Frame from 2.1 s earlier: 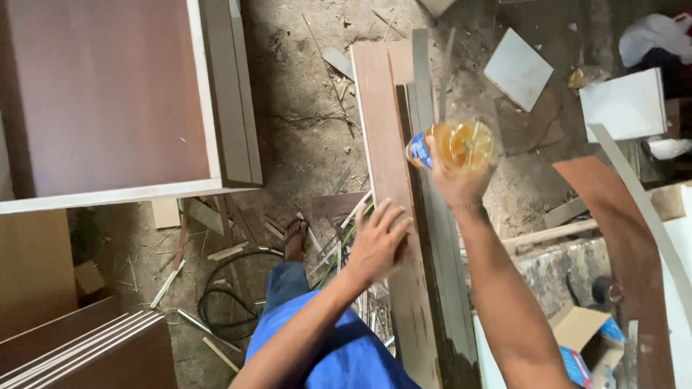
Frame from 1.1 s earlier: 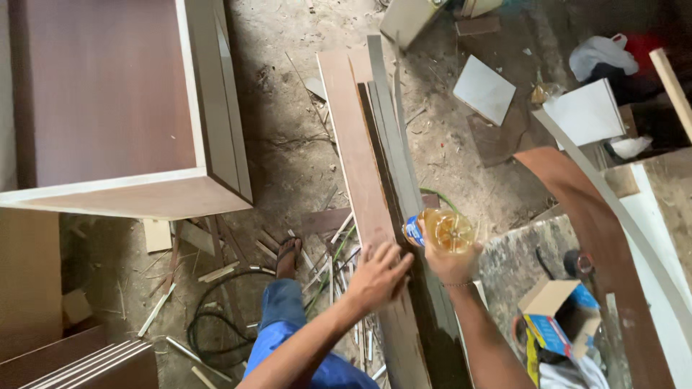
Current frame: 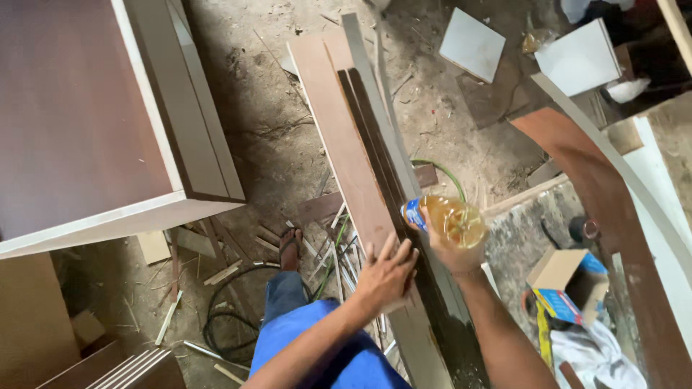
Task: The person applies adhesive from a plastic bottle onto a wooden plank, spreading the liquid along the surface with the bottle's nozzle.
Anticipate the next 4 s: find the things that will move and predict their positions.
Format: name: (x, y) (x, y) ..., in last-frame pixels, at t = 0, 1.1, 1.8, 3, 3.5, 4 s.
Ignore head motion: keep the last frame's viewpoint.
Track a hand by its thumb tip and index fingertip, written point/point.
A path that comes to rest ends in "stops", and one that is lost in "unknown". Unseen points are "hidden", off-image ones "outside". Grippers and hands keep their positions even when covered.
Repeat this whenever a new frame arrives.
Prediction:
plastic bottle of amber adhesive: (443, 219) (411, 108) (435, 167) (457, 207) (403, 52) (449, 201)
left hand: (413, 277)/(417, 255) (419, 283)/(420, 247) (420, 280)/(421, 241) (425, 284)/(428, 244) (436, 283)/(430, 244) (420, 279)/(422, 240)
right hand: (430, 216)/(432, 212) (393, 106)/(411, 122) (473, 172)/(423, 158) (463, 206)/(455, 199) (384, 50)/(401, 63) (472, 197)/(445, 183)

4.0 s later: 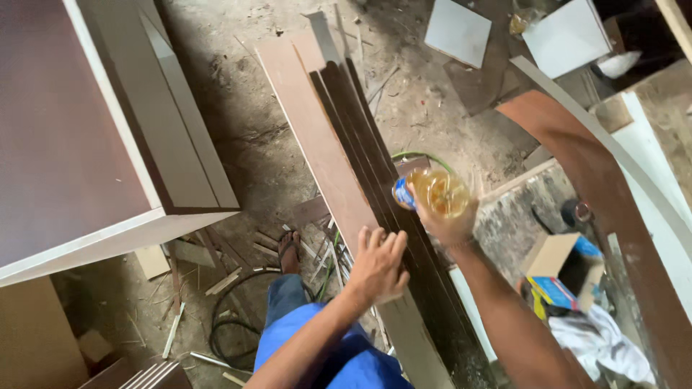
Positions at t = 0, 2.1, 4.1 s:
plastic bottle of amber adhesive: (432, 192) (339, 24) (367, 16)
left hand: (405, 275)/(406, 234) (380, 154)/(377, 126) (377, 150)/(376, 136)
right hand: (455, 186)/(426, 174) (319, 28)/(335, 38) (353, 29)/(382, 10)

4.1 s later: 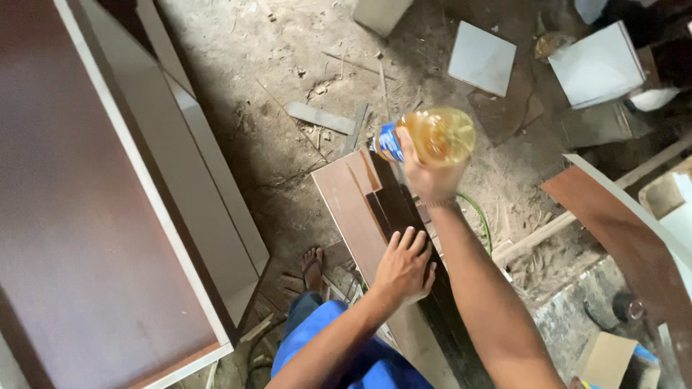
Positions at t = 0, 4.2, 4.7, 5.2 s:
plastic bottle of amber adhesive: (426, 137) outside outside outside
left hand: (434, 266)/(429, 244) outside outside outside

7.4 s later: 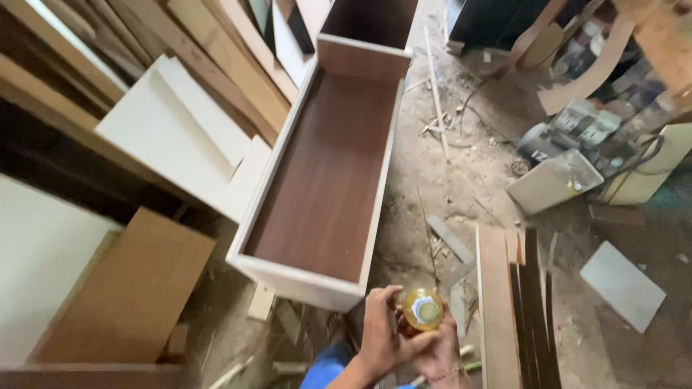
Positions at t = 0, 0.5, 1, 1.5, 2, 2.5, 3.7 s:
plastic bottle of amber adhesive: (421, 309) (413, 191) (413, 97) (392, 85) (412, 82) (406, 39) outside
left hand: (436, 334)/(398, 290) (380, 266)/(371, 249) (377, 210)/(370, 211) (394, 209)/(364, 192) (405, 186)/(406, 176) (423, 99)/(406, 95) (418, 83)/(411, 68)
right hand: (436, 291)/(410, 298) (427, 180)/(398, 189) (419, 82)/(401, 100) (398, 69)/(378, 92) (418, 66)/(399, 89) (402, 24)/(396, 46) outside/(418, 6)

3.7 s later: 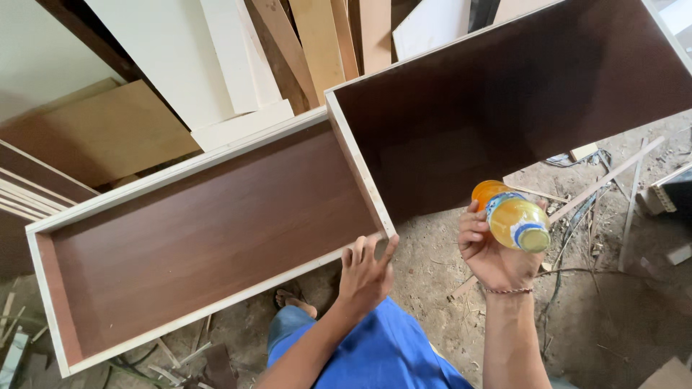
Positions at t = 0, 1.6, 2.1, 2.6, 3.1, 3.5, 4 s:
plastic bottle of amber adhesive: (508, 214) outside outside outside outside outside outside
left hand: (388, 268)/(394, 247) outside outside outside outside outside unknown
right hand: (539, 205)/(474, 203) outside outside outside outside outside outside

